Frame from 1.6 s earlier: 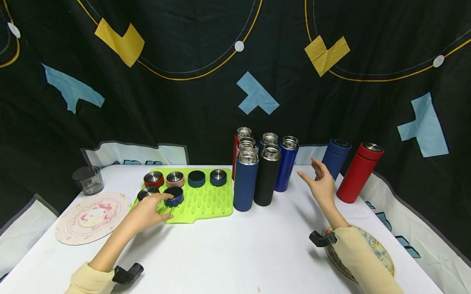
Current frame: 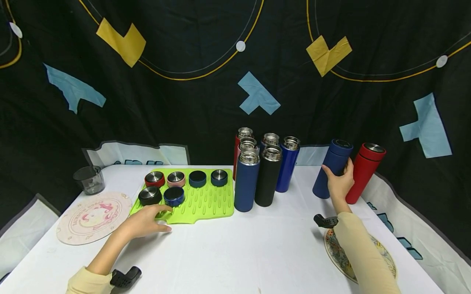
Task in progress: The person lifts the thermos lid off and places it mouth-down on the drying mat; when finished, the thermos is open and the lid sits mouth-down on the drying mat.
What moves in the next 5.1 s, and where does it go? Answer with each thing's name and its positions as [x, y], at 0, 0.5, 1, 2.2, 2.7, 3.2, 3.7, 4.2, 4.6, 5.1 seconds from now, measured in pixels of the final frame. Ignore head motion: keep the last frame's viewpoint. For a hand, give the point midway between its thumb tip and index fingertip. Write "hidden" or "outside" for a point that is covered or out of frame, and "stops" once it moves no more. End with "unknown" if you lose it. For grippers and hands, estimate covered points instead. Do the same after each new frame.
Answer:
matte navy thermos: [330, 172] [327, 173] [318, 178] [275, 204] [260, 203] [257, 203] [258, 204] [259, 204] [262, 203] [264, 204]
matte navy lid with black top: [341, 147] [335, 148] [325, 150] [269, 173] [243, 184] [231, 193] [230, 195] [231, 193] [230, 192] [231, 198]
left hand: [169, 220] [173, 213] [186, 203] [224, 188] [233, 186] [232, 195] [232, 197] [232, 195] [231, 192] [231, 199]
right hand: [329, 160] [325, 160] [317, 164] [268, 190] [249, 196] [241, 201] [242, 202] [244, 203] stops

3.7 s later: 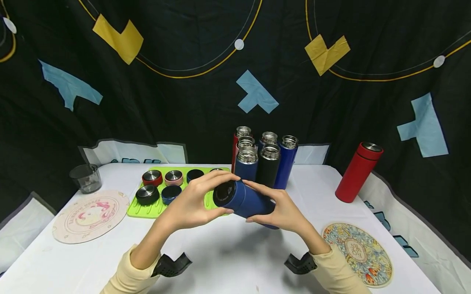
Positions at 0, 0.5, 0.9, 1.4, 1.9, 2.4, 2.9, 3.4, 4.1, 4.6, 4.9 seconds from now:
matte navy thermos: [256, 203] [258, 203] [260, 201] [262, 203] [263, 202] [262, 207] [266, 201] [263, 205] [265, 203] [265, 204] [267, 199]

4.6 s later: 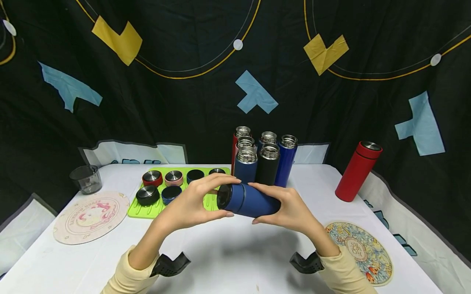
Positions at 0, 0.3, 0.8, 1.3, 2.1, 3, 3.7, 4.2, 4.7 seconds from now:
matte navy thermos: [264, 203] [266, 199] [264, 207] [264, 202] [266, 199] [267, 199] [268, 196] [265, 199] [268, 195]
matte navy lid with black top: [230, 198] [228, 192] [231, 201] [228, 193] [228, 192] [228, 191] [228, 187] [231, 192] [222, 185]
left hand: [231, 199] [229, 193] [229, 203] [229, 193] [228, 190] [228, 189] [227, 182] [230, 193] [223, 184]

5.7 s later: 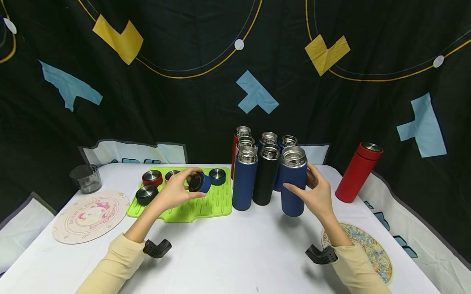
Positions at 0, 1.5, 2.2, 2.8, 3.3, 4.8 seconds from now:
matte navy lid with black top: [199, 183] [199, 192] stops
left hand: [199, 183] [197, 192] [193, 193] [182, 206] [172, 214] [170, 218]
right hand: [289, 172] [287, 168] [294, 173] [309, 176] [338, 171] [355, 165]

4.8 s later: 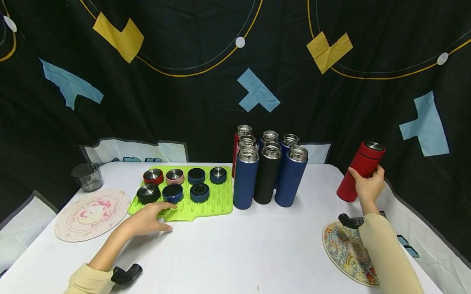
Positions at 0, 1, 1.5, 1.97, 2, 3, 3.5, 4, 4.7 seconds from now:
matte red thermos: [358, 176] [347, 177] [323, 188] [286, 202] [283, 202] [257, 201] [257, 200] [264, 197] [263, 206]
red lid with steel top: [372, 149] [361, 147] [334, 158] [281, 178] [277, 179] [226, 192] [227, 191] [227, 187] [229, 198]
left hand: [171, 217] [189, 209] [213, 205] [234, 192] [235, 191] [230, 194] [231, 192] [229, 187] [229, 199]
right hand: [357, 164] [346, 165] [319, 178] [280, 194] [277, 195] [241, 200] [242, 200] [243, 198] [245, 204]

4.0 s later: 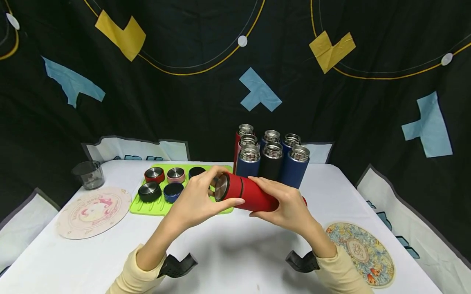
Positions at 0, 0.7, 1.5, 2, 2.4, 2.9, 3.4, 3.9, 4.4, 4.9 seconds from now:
red lid with steel top: [228, 187] [230, 197] [230, 196] [229, 193] [228, 188] [230, 193] [230, 187] [232, 194] [230, 186] [232, 193]
left hand: [230, 187] [230, 199] [232, 197] [231, 195] [229, 186] [231, 195] [230, 188] [231, 196] [229, 187] [230, 195]

